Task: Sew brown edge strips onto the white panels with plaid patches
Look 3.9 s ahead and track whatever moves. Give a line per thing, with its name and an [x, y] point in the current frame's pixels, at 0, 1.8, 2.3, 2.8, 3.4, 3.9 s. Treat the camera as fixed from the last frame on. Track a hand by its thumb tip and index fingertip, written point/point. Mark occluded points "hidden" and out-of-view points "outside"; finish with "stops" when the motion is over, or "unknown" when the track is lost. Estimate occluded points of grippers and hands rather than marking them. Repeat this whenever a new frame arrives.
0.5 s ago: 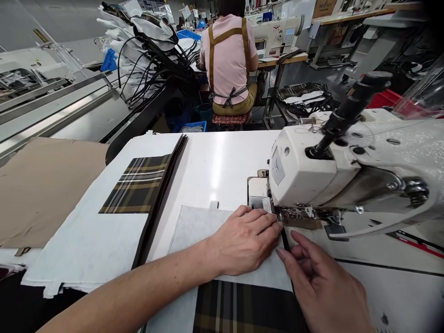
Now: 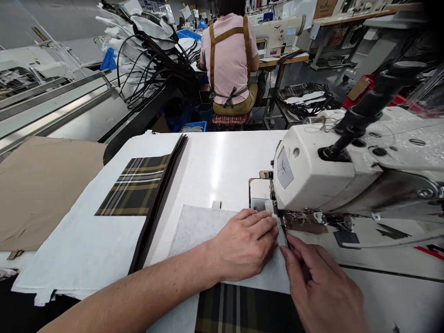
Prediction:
white panel with plaid patch: [221, 309] [220, 318] [223, 294] [223, 275] [223, 266] [222, 264]

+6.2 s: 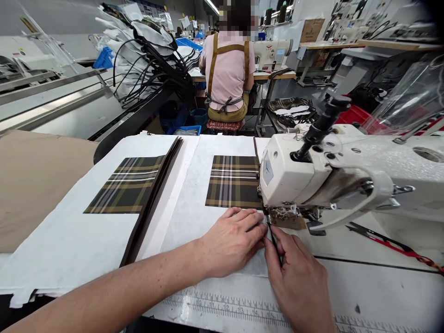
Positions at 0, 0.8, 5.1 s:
white panel with plaid patch: [221, 182] [223, 169] [116, 182]

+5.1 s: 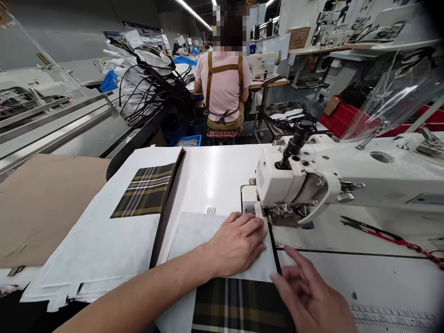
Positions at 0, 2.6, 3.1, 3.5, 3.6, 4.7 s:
white panel with plaid patch: [216, 303] [222, 291] [223, 285] [224, 270] [223, 266] [223, 235]

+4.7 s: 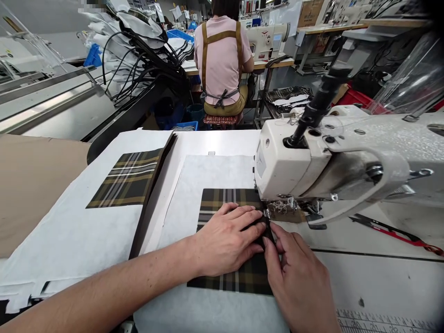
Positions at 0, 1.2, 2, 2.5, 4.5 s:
white panel with plaid patch: [212, 231] [217, 186] [219, 169] [217, 159] [102, 188]
left hand: [264, 249]/[266, 228] [264, 243]/[266, 224] [264, 243]/[267, 226] [261, 235]/[268, 221] unknown

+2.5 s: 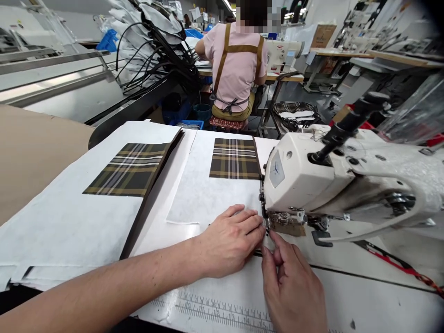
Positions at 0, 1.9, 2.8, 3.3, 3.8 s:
white panel with plaid patch: [222, 161] [105, 172] stops
white panel with plaid patch: hidden hidden outside [194, 287] [195, 313]

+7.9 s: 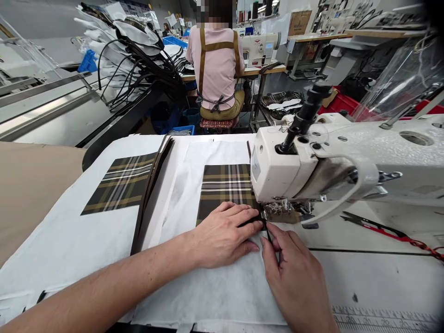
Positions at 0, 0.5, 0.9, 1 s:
white panel with plaid patch: [214, 196] [215, 180] [216, 168] [215, 167]

